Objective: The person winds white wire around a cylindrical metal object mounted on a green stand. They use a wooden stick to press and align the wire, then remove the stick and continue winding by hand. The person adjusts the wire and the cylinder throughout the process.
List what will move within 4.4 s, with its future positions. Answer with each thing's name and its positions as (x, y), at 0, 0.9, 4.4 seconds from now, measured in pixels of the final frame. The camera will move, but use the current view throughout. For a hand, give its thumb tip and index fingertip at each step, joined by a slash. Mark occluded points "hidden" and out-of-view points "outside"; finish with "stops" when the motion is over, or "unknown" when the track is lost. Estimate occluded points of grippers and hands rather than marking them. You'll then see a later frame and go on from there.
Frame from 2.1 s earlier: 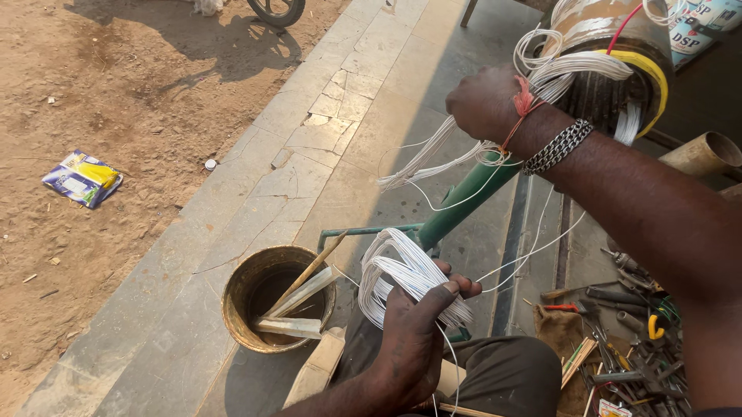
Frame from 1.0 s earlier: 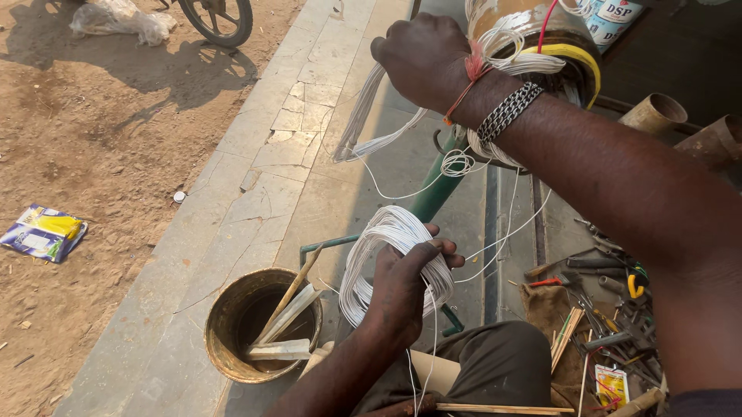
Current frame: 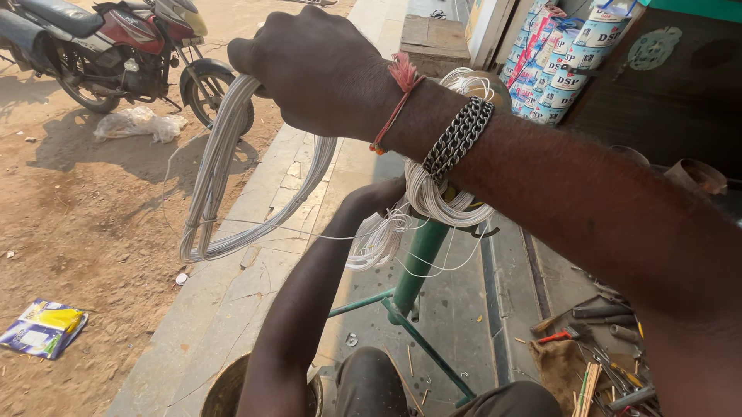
white wire coil: (378, 237) (398, 253) (417, 255)
white wire coil with red tip: (249, 174) (253, 194) hidden
rusty metal cylinder with white windings: (470, 116) (470, 116) (490, 122)
left hand: (417, 170)/(420, 189) (446, 194)/(429, 216) (467, 181)/(483, 117)
right hand: (272, 82)/(257, 66) (302, 87)/(289, 64) unknown

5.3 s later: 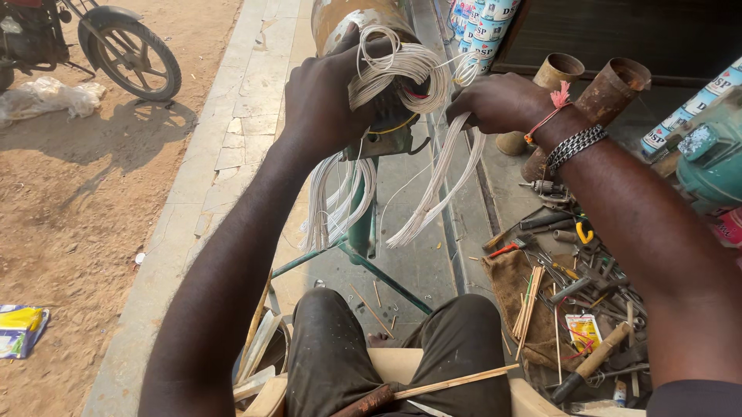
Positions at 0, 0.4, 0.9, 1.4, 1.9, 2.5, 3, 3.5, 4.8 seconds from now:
white wire coil with red tip: (441, 180) (395, 184) (410, 216) (402, 212) (408, 201) (386, 197) stops
rusty metal cylinder with white windings: (369, 52) (359, 49) (366, 48) (370, 50) (381, 48) (380, 62) (369, 42) (374, 36) (356, 42)
left hand: (367, 106)/(387, 48) (367, 111)/(385, 51) (358, 111)/(378, 50) (366, 100)/(375, 50) (352, 81)/(360, 48) (349, 82)/(361, 49) (347, 86)/(356, 44) (371, 112)/(366, 59) (381, 127)/(356, 112)
right hand: (472, 125)/(451, 119) (421, 128)/(412, 94) (433, 130)/(432, 113) (423, 168)/(403, 174) (424, 197)/(402, 204) (439, 158)/(445, 148) (439, 92)/(435, 85) (446, 75)/(450, 53) (454, 65)/(457, 57)

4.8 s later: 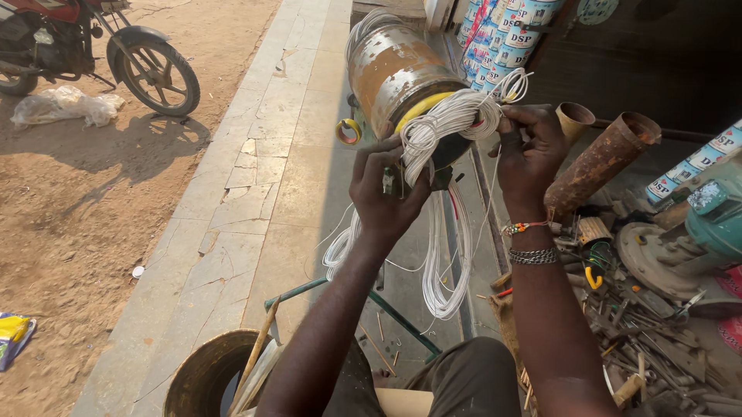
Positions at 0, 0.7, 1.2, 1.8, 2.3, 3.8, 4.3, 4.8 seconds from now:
rusty metal cylinder with white windings: (408, 87) (398, 103) (401, 98) (391, 86) (412, 86) stops
left hand: (423, 169)/(401, 154) (376, 139)/(375, 80) (382, 160)/(360, 100) (391, 163)/(363, 104) (400, 133)/(398, 65) (403, 151)/(386, 103) (397, 164)/(374, 145) (379, 167)/(368, 134)
right hand: (499, 115)/(504, 108) (423, 122)/(429, 85) (420, 121)/(421, 74) (402, 71)/(402, 59) (446, 154)/(453, 146) (431, 61)/(430, 55) (437, 149)/(440, 140) (390, 237)/(385, 206)

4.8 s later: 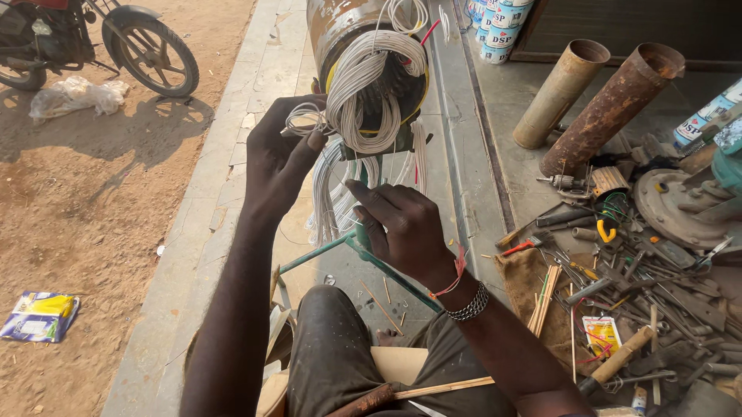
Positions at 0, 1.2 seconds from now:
left hand: (331, 137)/(318, 102) (333, 131)/(313, 66)
right hand: (359, 210)/(349, 178) (340, 201)/(359, 138)

